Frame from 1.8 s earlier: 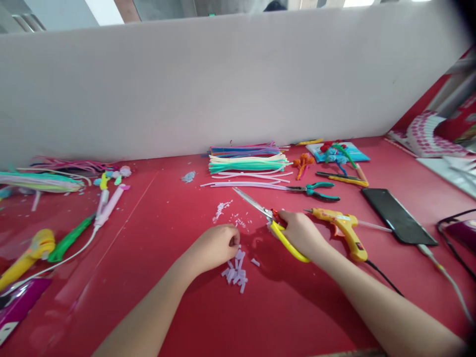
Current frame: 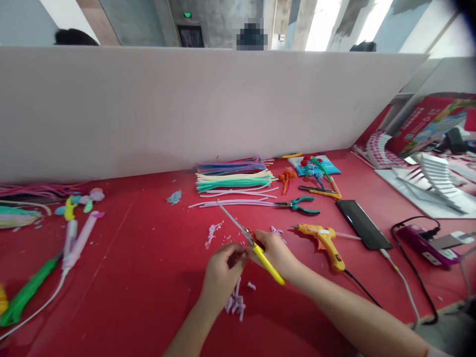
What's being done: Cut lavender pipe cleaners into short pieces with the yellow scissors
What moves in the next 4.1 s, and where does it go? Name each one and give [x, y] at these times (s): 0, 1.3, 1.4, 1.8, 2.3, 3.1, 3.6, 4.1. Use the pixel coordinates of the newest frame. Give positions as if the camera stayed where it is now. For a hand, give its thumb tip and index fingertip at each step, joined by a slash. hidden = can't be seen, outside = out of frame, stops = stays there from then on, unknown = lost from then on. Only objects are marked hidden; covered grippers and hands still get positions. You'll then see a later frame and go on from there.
yellow-handled scissors: [254, 245] [259, 259] [259, 259] [258, 258] [259, 259] [257, 260] [257, 261] [261, 253]
short lavender pipe cleaner piece: [245, 252] [219, 235] [219, 235] [218, 235] [218, 235] [219, 235] [218, 234] [226, 236]
left hand: [244, 256]/[247, 255] [224, 243]/[225, 241] stops
right hand: [252, 253]/[258, 252] [256, 262]/[266, 256] [258, 262]/[267, 255] [257, 262]/[267, 255] [258, 264]/[269, 259] [255, 265]/[267, 260] [256, 265]/[269, 261] [256, 257]/[267, 258]

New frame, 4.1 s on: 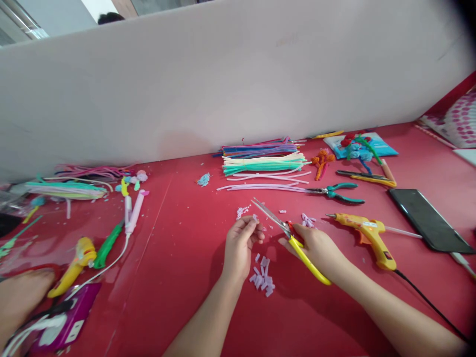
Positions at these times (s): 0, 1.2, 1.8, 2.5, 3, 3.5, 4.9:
yellow-handled scissors: [291, 238] [283, 237] [297, 225] [290, 230] [286, 242] [286, 242] [298, 230]
short lavender pipe cleaner piece: [255, 218] [277, 237] [278, 235] [261, 221] [249, 219] [249, 218] [278, 232]
left hand: [255, 223]/[256, 222] [277, 243]/[281, 247] [277, 238]/[280, 244] [263, 228]/[262, 226] [255, 224]/[257, 224] [254, 224]/[256, 223] [277, 238]/[282, 242]
right hand: [286, 241]/[297, 243] [283, 240]/[287, 241] [285, 236]/[286, 241] [287, 235]/[297, 235] [285, 246]/[295, 241] [285, 247]/[297, 244] [287, 239]/[285, 237]

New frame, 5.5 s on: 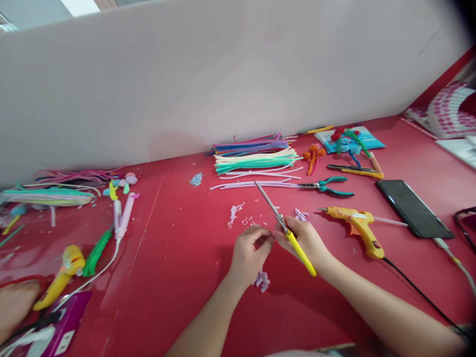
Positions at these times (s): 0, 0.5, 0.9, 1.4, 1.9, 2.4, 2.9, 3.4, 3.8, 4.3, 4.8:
yellow-handled scissors: [287, 231] [276, 237] [278, 236] [277, 239] [277, 239] [278, 237] [284, 232] [290, 226] [283, 231] [278, 239] [277, 238]
short lavender pipe cleaner piece: [271, 234] [242, 218] [241, 216] [239, 217] [239, 217] [240, 216] [256, 220] [276, 235] [252, 219] [241, 216] [240, 217]
left hand: [272, 240]/[274, 242] [249, 224]/[251, 223] [245, 223]/[247, 222] [243, 223]/[246, 225] [243, 224]/[246, 223] [243, 223]/[245, 221] [256, 226]/[259, 225] [274, 239]/[278, 241] [253, 226]/[253, 225] [245, 223]/[247, 224] [244, 224]/[246, 224]
right hand: [279, 235]/[284, 237] [277, 241]/[284, 235] [278, 244]/[288, 237] [276, 244]/[288, 240] [278, 246]/[289, 240] [279, 242]/[291, 239] [277, 237]/[283, 238] [283, 235]/[284, 239] [278, 239]/[289, 234] [275, 244]/[288, 239] [275, 243]/[288, 239]

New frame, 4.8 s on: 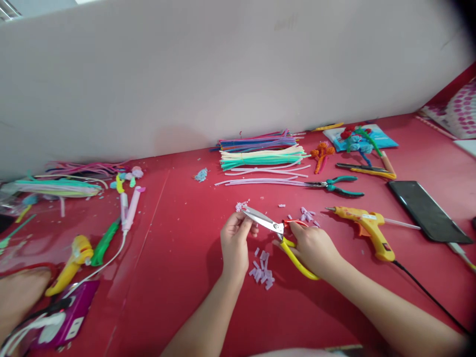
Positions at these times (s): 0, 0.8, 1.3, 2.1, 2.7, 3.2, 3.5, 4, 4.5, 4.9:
yellow-handled scissors: [283, 236] [284, 231] [294, 225] [308, 211] [317, 206] [313, 207] [307, 212] [282, 225] [289, 218] [283, 224]
short lavender pipe cleaner piece: [246, 213] [248, 212] [274, 223] [302, 224] hidden hidden hidden hidden hidden hidden
short lavender pipe cleaner piece: [281, 205] [281, 205] [281, 205] [281, 205] [281, 205] [280, 202] [268, 219] [269, 229] [261, 223] [273, 229]
left hand: [250, 220]/[252, 220] [250, 219]/[252, 220] [272, 230]/[277, 233] [263, 223]/[266, 228] [273, 218]/[277, 219] [285, 206]/[285, 208] [269, 219]/[268, 217] [268, 231]/[267, 226] [258, 225]/[261, 223] [274, 236]/[278, 235]
right hand: [281, 241]/[294, 237] [285, 237]/[298, 237] [283, 231]/[285, 232] [308, 217]/[309, 222] [318, 210]/[321, 215] [314, 213]/[317, 216] [301, 223]/[305, 227] [277, 234]/[276, 235] [286, 227]/[286, 229] [280, 231]/[286, 233]

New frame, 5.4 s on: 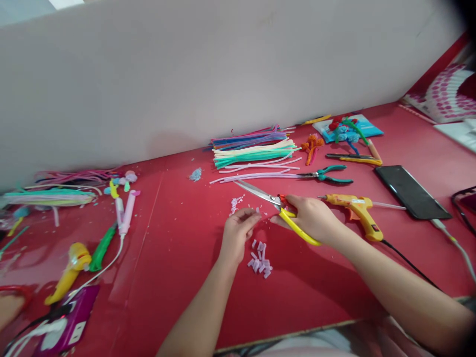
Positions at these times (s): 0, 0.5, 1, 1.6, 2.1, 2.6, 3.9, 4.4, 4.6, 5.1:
yellow-handled scissors: [281, 208] [283, 224] [287, 226] [288, 228] [287, 228] [284, 216] [276, 225] stops
short lavender pipe cleaner piece: [257, 210] [250, 208] [249, 209] [249, 209] [248, 210] [247, 207] [239, 205] stops
left hand: [258, 218]/[257, 215] [249, 213]/[249, 213] [247, 213]/[249, 216] [248, 213]/[247, 214] [246, 214]/[246, 215] [245, 211]/[246, 214] [244, 212]/[244, 214] stops
right hand: [278, 220]/[288, 213] [279, 233]/[294, 231] [283, 240]/[298, 242] [285, 241]/[302, 243] [285, 240]/[301, 243] [279, 229]/[293, 231] [275, 232]/[287, 226] stops

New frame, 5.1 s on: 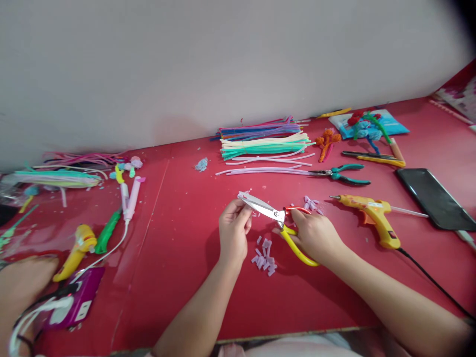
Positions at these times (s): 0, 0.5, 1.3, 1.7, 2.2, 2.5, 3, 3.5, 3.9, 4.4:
yellow-handled scissors: [283, 223] [284, 223] [306, 206] [299, 213] [285, 221] [282, 224] [283, 224] [283, 225] [283, 225] [286, 220]
short lavender pipe cleaner piece: [245, 200] [247, 200] [283, 220] [283, 221] [249, 198] stops
left hand: [252, 208]/[251, 207] [251, 207]/[251, 207] [280, 222]/[281, 225] [285, 227]/[282, 226] [252, 207]/[253, 206] stops
right hand: [282, 229]/[295, 225] [284, 229]/[298, 227] [290, 220]/[291, 225] [291, 223]/[291, 224] [282, 231]/[294, 224] [280, 231]/[294, 227] [280, 231]/[295, 228] [279, 232]/[294, 229] [280, 233]/[295, 230] [283, 226]/[298, 225]

